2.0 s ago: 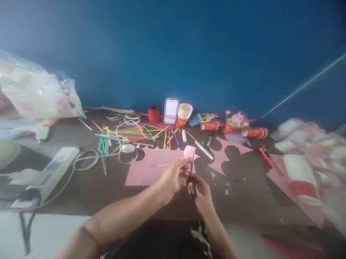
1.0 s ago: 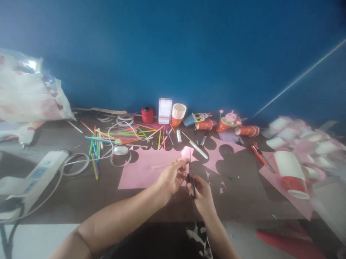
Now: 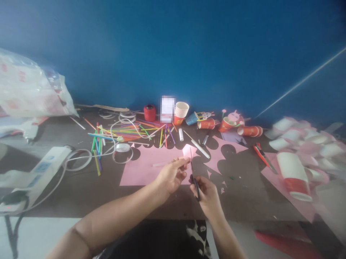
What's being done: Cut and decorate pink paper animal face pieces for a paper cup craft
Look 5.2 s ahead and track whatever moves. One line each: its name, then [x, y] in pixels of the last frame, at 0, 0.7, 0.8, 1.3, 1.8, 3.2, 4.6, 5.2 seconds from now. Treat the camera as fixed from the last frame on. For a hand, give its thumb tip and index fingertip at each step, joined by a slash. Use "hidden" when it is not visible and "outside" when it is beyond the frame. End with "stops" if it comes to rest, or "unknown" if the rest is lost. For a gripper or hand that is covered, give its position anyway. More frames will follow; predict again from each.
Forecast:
black-handled scissors: [194, 176] [194, 180] [194, 180] [195, 181] [196, 181] [200, 182] [196, 176] [195, 177]
small pink paper piece: [189, 152] [189, 153] [189, 153] [189, 154] [189, 154] [188, 152] [179, 147] [178, 147]
left hand: [189, 159]/[187, 160] [189, 161]/[184, 162] [188, 161]/[184, 162] [188, 162]/[183, 165] [189, 163]/[184, 165] [186, 163]/[182, 162] [179, 159]/[177, 161] [177, 159]/[174, 161]
right hand: [190, 183]/[191, 186] [191, 189]/[194, 190] [190, 190]/[194, 190] [193, 194]/[196, 192] [194, 197]/[196, 193] [200, 193]/[206, 196] [193, 190]/[201, 188] [194, 192]/[202, 189]

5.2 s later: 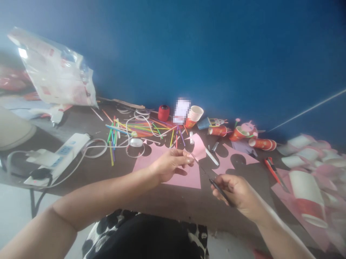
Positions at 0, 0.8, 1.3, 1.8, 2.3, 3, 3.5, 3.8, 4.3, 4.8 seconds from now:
black-handled scissors: [210, 180] [214, 178] [215, 177] [215, 177] [217, 175] [218, 167] [196, 167] [192, 172] [188, 175] [185, 178]
small pink paper piece: [198, 147] [197, 149] [194, 146] [197, 145] [199, 145] [209, 147] [223, 140] hidden hidden hidden
thin pink paper strip: hidden hidden hidden hidden hidden hidden [185, 148] [182, 148] [180, 150] [177, 144]
left hand: [196, 159]/[191, 161] [193, 161]/[190, 161] [191, 162]/[187, 163] [190, 161]/[188, 163] [195, 157]/[192, 158] [201, 154]/[199, 153] [188, 147]/[186, 148] [182, 147]/[181, 149] [181, 151]/[180, 150] [177, 146]/[175, 148]
right hand: [209, 194]/[215, 193] [215, 194]/[219, 191] [216, 190]/[224, 191] [216, 190]/[223, 190] [219, 185]/[222, 187] [217, 171]/[219, 174] [199, 174]/[191, 178] [193, 178]/[187, 182] [189, 179]/[185, 184] [186, 183]/[181, 188]

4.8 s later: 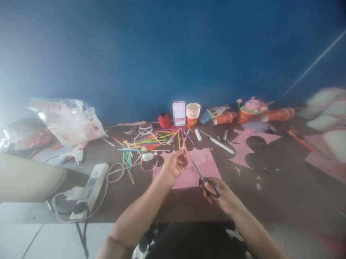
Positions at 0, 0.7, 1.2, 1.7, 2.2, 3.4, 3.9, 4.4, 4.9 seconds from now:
black-handled scissors: [202, 178] [205, 174] [201, 170] [202, 170] [202, 169] [205, 175] [210, 174] [210, 176] [211, 177]
thin pink paper strip: [184, 147] [187, 148] [194, 154] [195, 155] [194, 153] [187, 151] [189, 156] stops
left hand: [185, 148]/[184, 151] [187, 150]/[187, 150] [192, 154]/[192, 153] [195, 154]/[195, 156] [192, 153]/[192, 154] [187, 151]/[187, 152] [189, 156]/[188, 158] [190, 160]/[188, 162] [190, 160]/[188, 163]
right hand: [204, 182]/[202, 188] [204, 178]/[204, 184] [198, 173]/[200, 179] [198, 174]/[201, 179] [200, 174]/[203, 180] [209, 177]/[205, 184] [217, 176]/[210, 185] [216, 177]/[211, 188] [218, 180]/[215, 189]

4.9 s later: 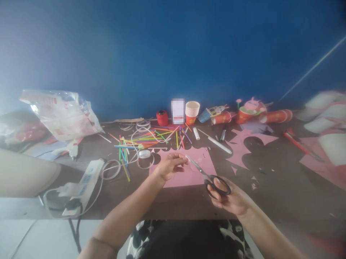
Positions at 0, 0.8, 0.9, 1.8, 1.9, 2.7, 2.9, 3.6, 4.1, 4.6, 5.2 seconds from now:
black-handled scissors: [208, 177] [215, 183] [215, 184] [214, 186] [214, 187] [234, 167] [234, 167] [237, 173] stops
thin pink paper strip: [187, 158] [185, 170] [185, 171] [185, 173] [184, 173] [191, 164] [191, 163] [198, 161] [208, 156] hidden hidden
large pink paper sheet: [184, 171] [184, 171] [184, 171] [184, 171] [184, 171] [184, 171] [184, 171] [184, 171] [183, 166] [180, 166] [170, 170]
left hand: [187, 159]/[185, 162] [185, 175]/[183, 175] [185, 176]/[183, 176] [186, 177]/[183, 176] [186, 177]/[183, 176] [190, 163]/[186, 164] [191, 163]/[187, 164] [197, 164]/[197, 166] [200, 167]/[201, 159] [199, 176]/[200, 159] [190, 181]/[192, 164]
right hand: [214, 180]/[211, 188] [221, 191]/[224, 192] [222, 191]/[224, 192] [221, 193]/[224, 193] [220, 194]/[224, 194] [240, 175]/[246, 176] [239, 175]/[243, 177] [200, 162]/[198, 163] [211, 157]/[210, 159] [246, 159]/[244, 158] [241, 160]/[239, 161]

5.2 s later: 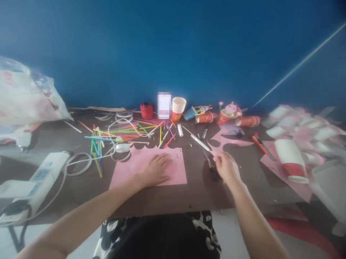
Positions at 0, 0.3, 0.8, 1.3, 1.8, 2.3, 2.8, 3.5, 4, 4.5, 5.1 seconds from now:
thin pink paper strip: hidden hidden hidden hidden hidden hidden [182, 164] [183, 162] [190, 160] [217, 160] [239, 166]
large pink paper sheet: [149, 166] [144, 168] [134, 173] [134, 170] stops
pink paper scrap with round cutouts: [223, 143] [208, 151] [195, 156] [198, 159] stops
left hand: [169, 177]/[172, 160] [164, 179]/[167, 161] [155, 185]/[159, 164] [158, 178]/[161, 162] [156, 166]/[163, 160] [159, 169]/[162, 169] [182, 167]/[183, 161] [182, 164]/[182, 157] [176, 166]/[181, 161] stops
right hand: [217, 158]/[215, 159] [188, 166]/[186, 169] [183, 171]/[181, 173] [188, 163]/[187, 166] [186, 163]/[184, 165] [185, 163]/[185, 166] [186, 164]/[184, 166] [185, 163]/[184, 165] [193, 161]/[190, 159] [221, 161]/[219, 159] [240, 164]/[238, 161]

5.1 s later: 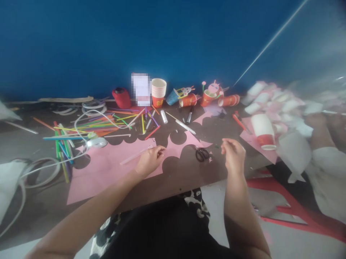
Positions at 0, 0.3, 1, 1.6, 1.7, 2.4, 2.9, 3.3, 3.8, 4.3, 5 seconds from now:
thin pink paper strip: [222, 145] [206, 150] [197, 142] [189, 144] [188, 145] [179, 148] [170, 150] [170, 151] [170, 149] [171, 150] [174, 149]
left hand: [161, 154]/[165, 150] [162, 154]/[166, 150] [161, 153]/[165, 149] [165, 153]/[167, 152] [166, 153]/[167, 153] [167, 157]/[170, 157] [162, 156]/[165, 155] [167, 154]/[165, 157] [167, 156]/[164, 157] [163, 158]/[166, 154] [158, 163]/[161, 163]
right hand: [223, 143]/[221, 141] [208, 153]/[204, 151] [192, 149]/[190, 148] [192, 146]/[190, 146] [191, 146]/[191, 147] [183, 151]/[181, 149] [174, 151]/[174, 151] [173, 153]/[172, 153] [174, 151]/[173, 151] [176, 151]/[176, 152] [178, 152]/[174, 150]

